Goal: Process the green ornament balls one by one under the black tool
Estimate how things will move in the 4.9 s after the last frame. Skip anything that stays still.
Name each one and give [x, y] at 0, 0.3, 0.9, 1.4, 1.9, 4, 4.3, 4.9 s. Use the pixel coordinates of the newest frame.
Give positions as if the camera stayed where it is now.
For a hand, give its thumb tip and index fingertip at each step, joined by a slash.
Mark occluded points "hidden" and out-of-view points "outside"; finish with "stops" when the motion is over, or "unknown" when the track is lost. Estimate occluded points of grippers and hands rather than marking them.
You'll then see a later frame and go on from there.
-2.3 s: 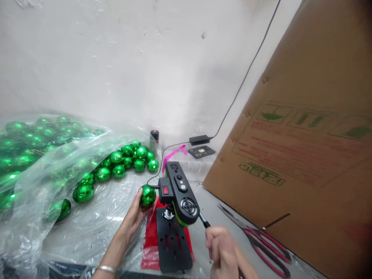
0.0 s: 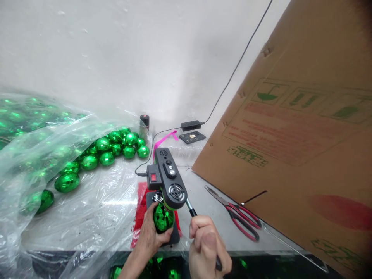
green faceted ornament ball: [144, 153] [144, 153] [144, 153] [144, 153] [144, 153] [134, 176] [136, 204] [152, 216]
left hand: [167, 227]/[156, 204] [167, 227]/[156, 203] [166, 226]/[156, 204] [167, 227]/[156, 204] [167, 226]/[156, 203] [132, 167]/[139, 173] [133, 199]/[139, 198] [152, 216]/[145, 204]

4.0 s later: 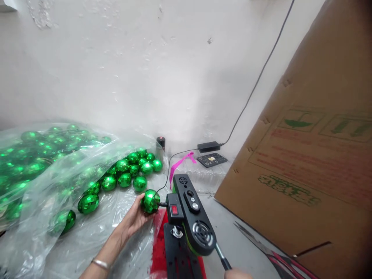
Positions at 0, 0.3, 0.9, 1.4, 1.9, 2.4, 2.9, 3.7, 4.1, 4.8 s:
green faceted ornament ball: [151, 201] [153, 243] [174, 265] [183, 267] [179, 260] [172, 254] [187, 267] [187, 263] stops
left hand: [149, 191]/[155, 197] [150, 232]/[155, 230] [171, 257]/[161, 237] [183, 271]/[170, 237] [179, 265]/[166, 233] [165, 241]/[160, 231] [184, 271]/[174, 238] [187, 274]/[177, 239] stops

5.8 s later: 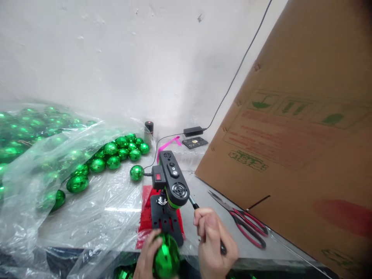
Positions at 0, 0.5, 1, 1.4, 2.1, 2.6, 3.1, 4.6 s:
green faceted ornament ball: [137, 174] [137, 173] [136, 186] [159, 217] [165, 226] [157, 218] [164, 218] [168, 221]
left hand: [167, 261]/[162, 236] [132, 166]/[126, 167] [137, 182]/[133, 182] [163, 222]/[152, 203] [167, 239]/[157, 212] [155, 222]/[148, 208] [166, 225]/[155, 205] [171, 231]/[163, 207]
right hand: [209, 212]/[201, 242] [207, 217]/[199, 243] [209, 208]/[202, 240] [210, 207]/[203, 237] [210, 209]/[203, 240] [211, 209]/[203, 240] [211, 210]/[204, 240] [207, 225]/[198, 249]

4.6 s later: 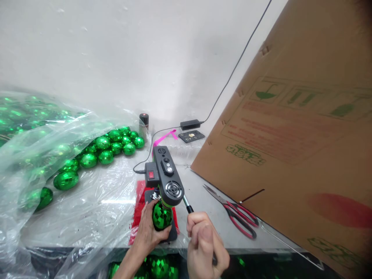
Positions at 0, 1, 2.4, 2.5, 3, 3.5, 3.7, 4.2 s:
right hand: [202, 224]/[192, 248] [201, 226]/[191, 248] [200, 227]/[191, 246] [201, 226]/[191, 247] [207, 218]/[195, 246] [203, 226]/[191, 249] [200, 226]/[191, 248] [200, 230]/[187, 249]

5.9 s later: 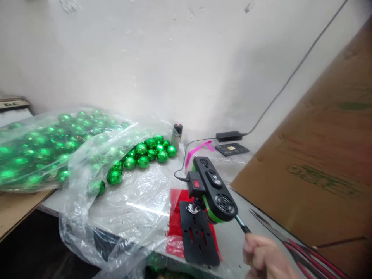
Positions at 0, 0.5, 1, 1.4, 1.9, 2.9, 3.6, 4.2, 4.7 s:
green faceted ornament ball: [115, 177] [117, 174] [160, 215] [191, 230] [198, 233] stops
left hand: [178, 265]/[174, 250] [129, 170]/[120, 166] [156, 205]/[156, 203] [196, 243]/[181, 211] [201, 244]/[191, 215] [204, 248]/[193, 216] stops

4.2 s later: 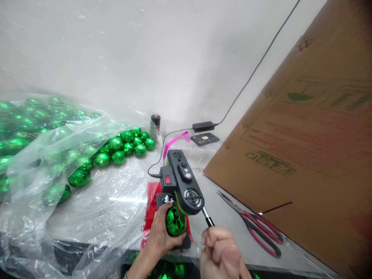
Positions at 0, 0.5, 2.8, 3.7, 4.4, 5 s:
green faceted ornament ball: hidden hidden [146, 213] [171, 219] [161, 214] [172, 220]
black mini drill press lever: [209, 222] [210, 223] [211, 215] [214, 217] stops
left hand: [179, 234]/[170, 205] [179, 232]/[171, 205] [143, 213]/[140, 202] [175, 227]/[160, 204] [161, 216]/[154, 201] [178, 228]/[165, 205]
right hand: [229, 239]/[209, 262] [230, 242]/[210, 266] [228, 230]/[218, 259] [229, 230]/[217, 260] [230, 221]/[215, 250] [228, 224]/[214, 250]

